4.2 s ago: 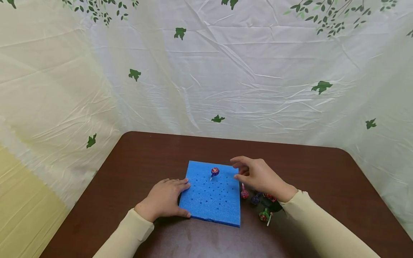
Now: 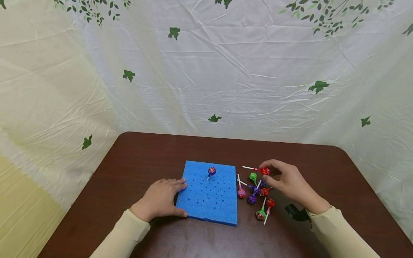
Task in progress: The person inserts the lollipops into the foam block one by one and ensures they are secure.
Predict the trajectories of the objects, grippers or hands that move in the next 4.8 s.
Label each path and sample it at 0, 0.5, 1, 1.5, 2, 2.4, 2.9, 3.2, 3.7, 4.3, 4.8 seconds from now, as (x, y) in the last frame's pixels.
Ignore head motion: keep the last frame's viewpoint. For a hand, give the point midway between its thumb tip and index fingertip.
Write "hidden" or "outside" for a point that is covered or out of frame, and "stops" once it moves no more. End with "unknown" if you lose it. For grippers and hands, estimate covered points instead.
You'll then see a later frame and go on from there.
red lollipop: (265, 171) (260, 168) (253, 166) (245, 163) (238, 163) (234, 163) (232, 165) (232, 163) (229, 163) stops
right hand: (268, 172) (262, 169) (257, 166) (248, 164) (242, 164) (238, 164) (236, 164) (236, 163) (233, 163) stops

